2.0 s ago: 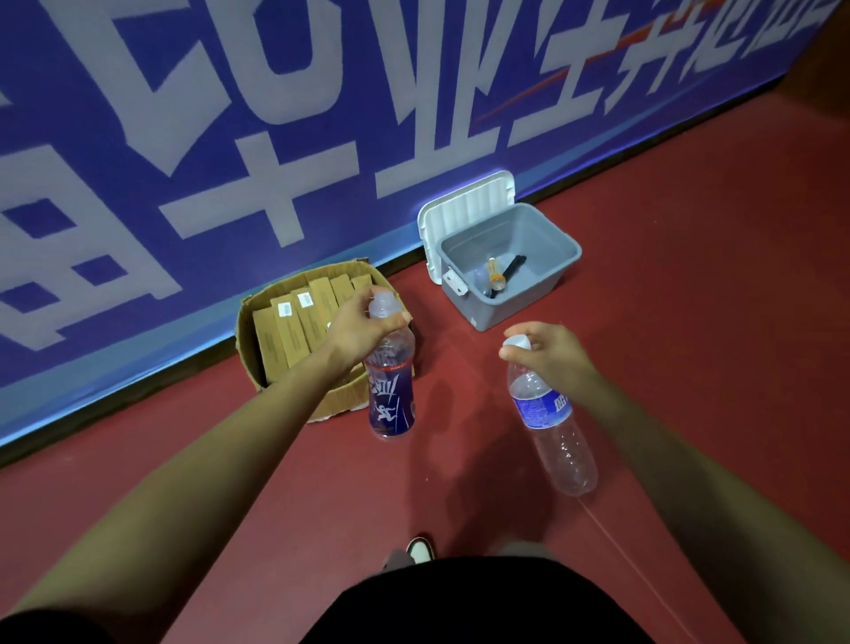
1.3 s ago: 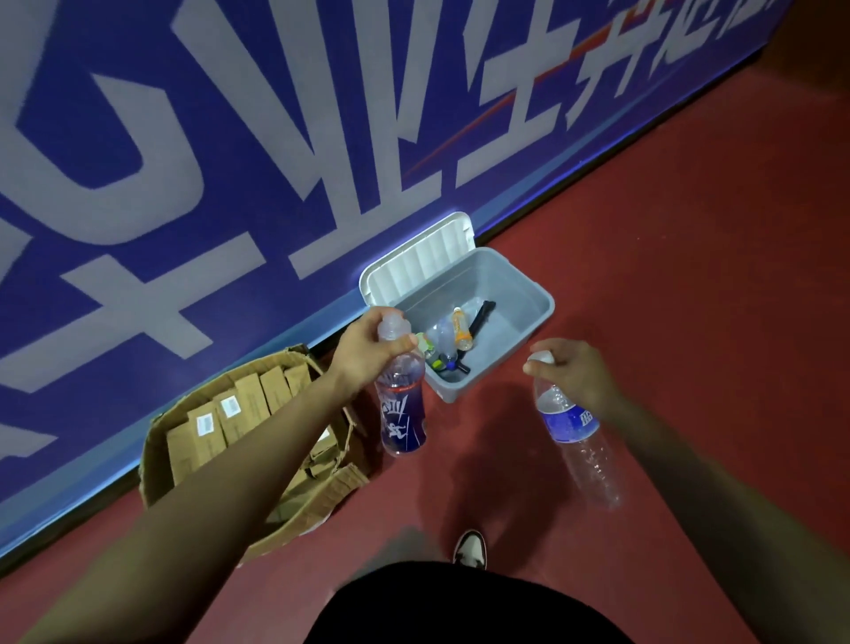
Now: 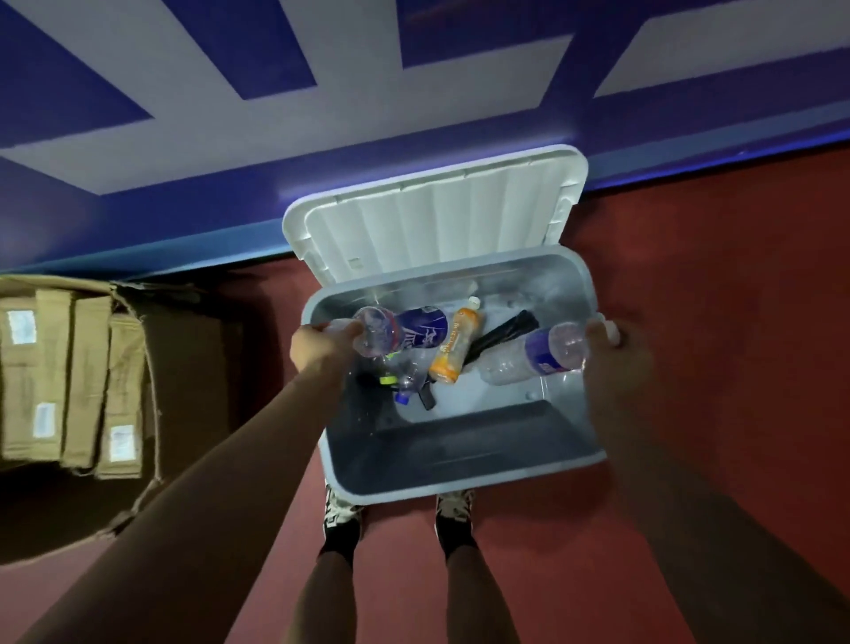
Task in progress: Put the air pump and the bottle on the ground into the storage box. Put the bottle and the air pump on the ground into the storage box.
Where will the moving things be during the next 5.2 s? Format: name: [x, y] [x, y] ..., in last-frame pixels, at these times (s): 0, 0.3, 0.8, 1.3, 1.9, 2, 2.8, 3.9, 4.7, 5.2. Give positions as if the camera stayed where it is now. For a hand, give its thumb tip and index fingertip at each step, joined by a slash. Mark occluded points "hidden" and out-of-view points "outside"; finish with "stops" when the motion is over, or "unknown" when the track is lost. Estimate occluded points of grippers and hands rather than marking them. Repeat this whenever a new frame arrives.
sports drink bottle with dark blue label: [396, 329] [423, 313] [423, 313] [423, 313] [423, 313] [423, 313] [423, 313] hidden hidden hidden
clear water bottle with blue label: [542, 352] [483, 413] [483, 413] [483, 413] [483, 413] [483, 413] [483, 413] hidden hidden hidden
left hand: [360, 321]/[347, 330] [374, 321]/[355, 321] [416, 348]/[414, 328] [267, 459]/[284, 415] unknown
right hand: [589, 317]/[594, 325] [536, 319]/[544, 325] [507, 367]/[503, 356] [413, 470]/[418, 447] unknown

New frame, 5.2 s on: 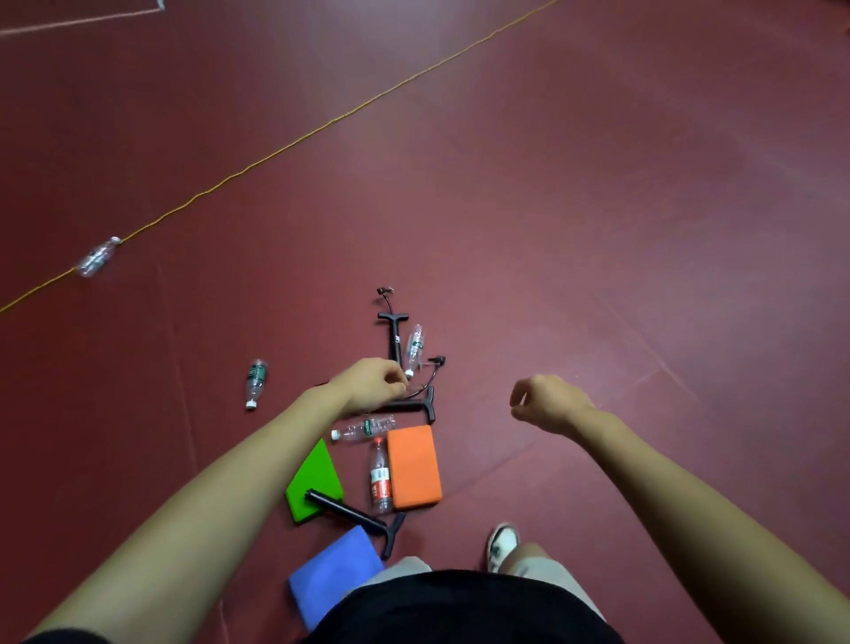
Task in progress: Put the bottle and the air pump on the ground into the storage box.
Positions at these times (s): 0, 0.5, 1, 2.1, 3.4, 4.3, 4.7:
large clear bottle with green label: [98, 256] [98, 256] [98, 256] [98, 256] [104, 259] [176, 317] [205, 334]
left hand: [400, 385]/[403, 388] [336, 290]/[343, 291] [241, 244]/[248, 240] [97, 176]/[96, 163] [159, 302]/[159, 299] [235, 346]/[244, 358] [247, 369]/[262, 384]
right hand: [517, 405]/[509, 402] [442, 250]/[438, 258] [334, 187]/[333, 195] [118, 125]/[118, 131] [102, 266]/[92, 263] [187, 323]/[172, 339] [215, 341]/[202, 355]

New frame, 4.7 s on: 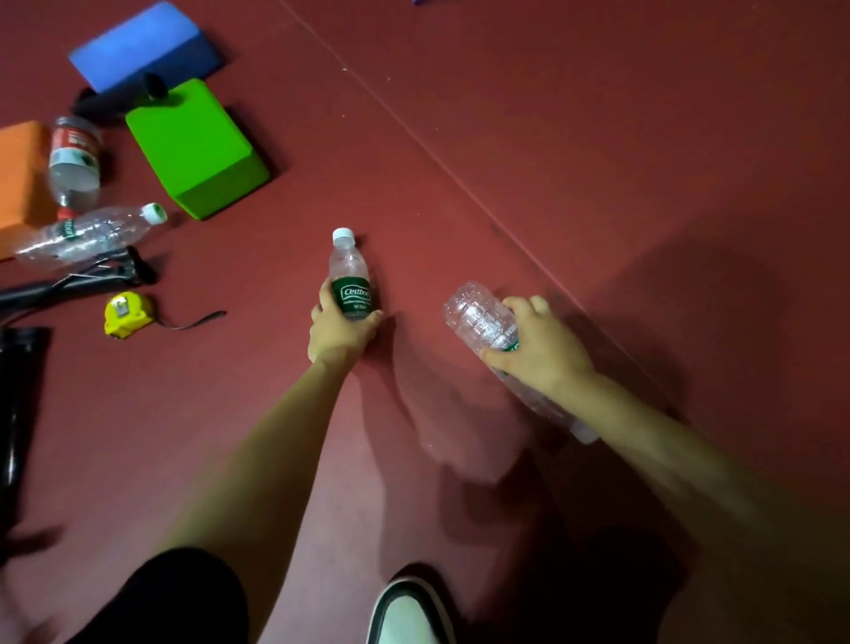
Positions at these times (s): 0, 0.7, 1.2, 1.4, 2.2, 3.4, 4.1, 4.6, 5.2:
large clear bottle with green label: [515, 356] [527, 227] hidden hidden hidden outside outside outside outside
small bottle with dark green Cestbon label: [349, 284] [27, 73] hidden hidden hidden hidden outside outside outside
left hand: [381, 313]/[329, 282] outside unknown
right hand: [481, 351]/[502, 305] [418, 57]/[491, 18] unknown

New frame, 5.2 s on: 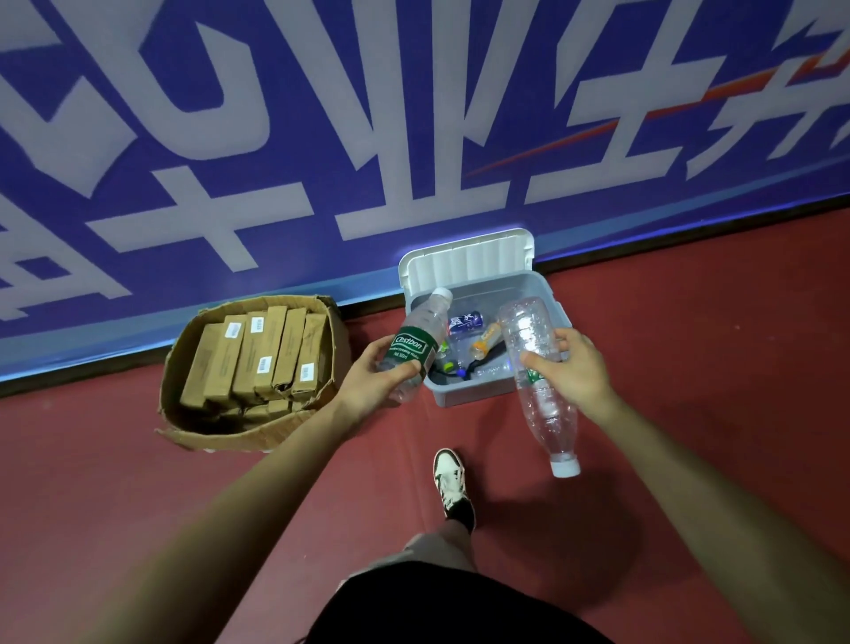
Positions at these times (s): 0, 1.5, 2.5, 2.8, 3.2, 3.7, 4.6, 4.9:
large clear bottle with green label: [541, 382] [536, 353] [525, 340] [525, 340] [525, 340] [525, 340] hidden hidden
small bottle with dark green Cestbon label: [416, 345] [432, 350] [452, 373] [452, 373] [452, 373] hidden hidden hidden
left hand: [417, 362]/[401, 335] [448, 316]/[431, 327] [449, 288]/[444, 291] [441, 280]/[433, 283] [408, 298]/[402, 302] [319, 483]/[316, 482] outside outside
right hand: [520, 356]/[544, 337] [510, 298]/[526, 295] [491, 273]/[490, 279] [480, 264]/[480, 270] [438, 278]/[437, 283] [339, 410]/[336, 415] outside outside

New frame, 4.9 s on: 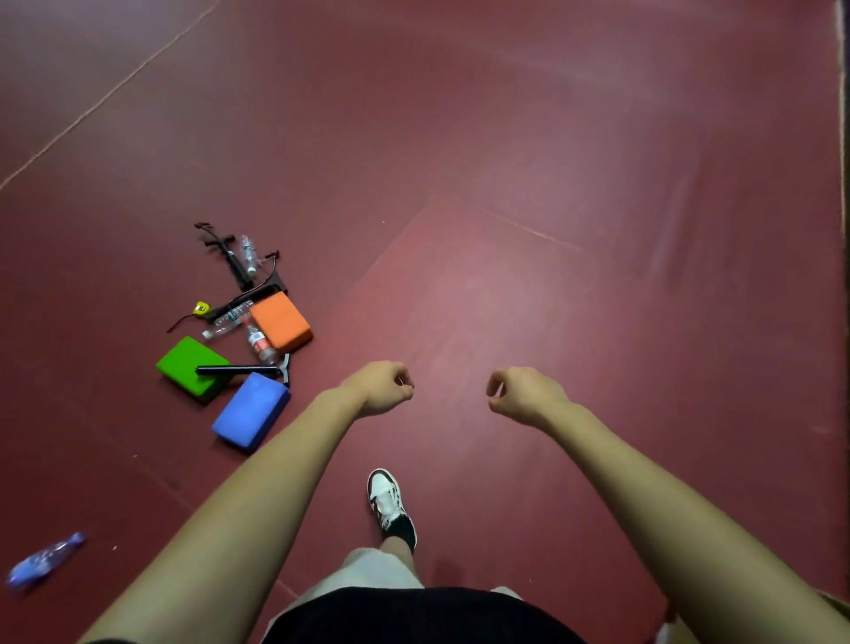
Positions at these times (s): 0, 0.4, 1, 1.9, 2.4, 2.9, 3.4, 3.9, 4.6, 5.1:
black air pump with white logo: [234, 263] [234, 263] [234, 263] [234, 263] [234, 263] [236, 262] [202, 227] [159, 144] [217, 97] [312, 82]
clear bottle with narrow green label: [248, 255] [248, 255] [248, 255] [248, 255] [248, 255] [249, 255] [232, 211] [194, 116] [271, 82] [370, 96]
left hand: [407, 387]/[409, 387] [336, 273]/[340, 278] [254, 189]/[259, 195] [172, 162]/[174, 156] [204, 228]/[205, 232] [240, 259]/[228, 263] [206, 225]/[194, 226] [166, 140]/[152, 142] [230, 97]/[222, 89] [332, 82]/[337, 72]
right hand: [495, 397]/[487, 392] [410, 270]/[404, 270] [328, 174]/[326, 179] [231, 133]/[233, 140] [227, 211]/[240, 213] [239, 247]/[253, 249] [224, 202]/[237, 203] [189, 106]/[206, 112] [267, 70]/[285, 75] [371, 74]/[393, 78]

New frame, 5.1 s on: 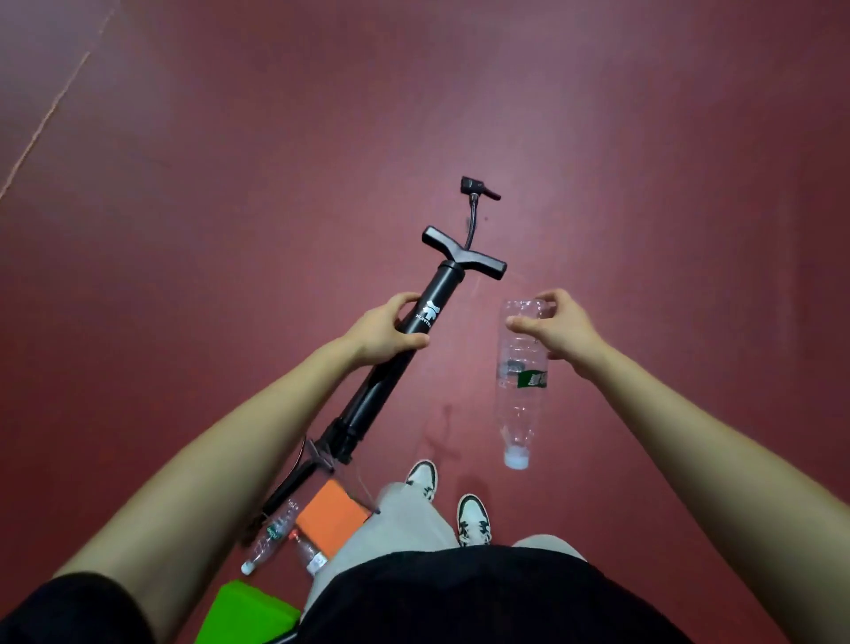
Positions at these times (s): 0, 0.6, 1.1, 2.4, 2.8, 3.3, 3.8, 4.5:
black air pump with white logo: [396, 356] [569, 355] [844, 577] hidden hidden hidden hidden outside
clear bottle with narrow green label: [522, 378] [708, 518] outside hidden hidden hidden hidden outside
left hand: [429, 340]/[421, 297] [613, 370]/[642, 325] outside unknown
right hand: [505, 317]/[533, 297] [731, 443]/[795, 442] outside unknown

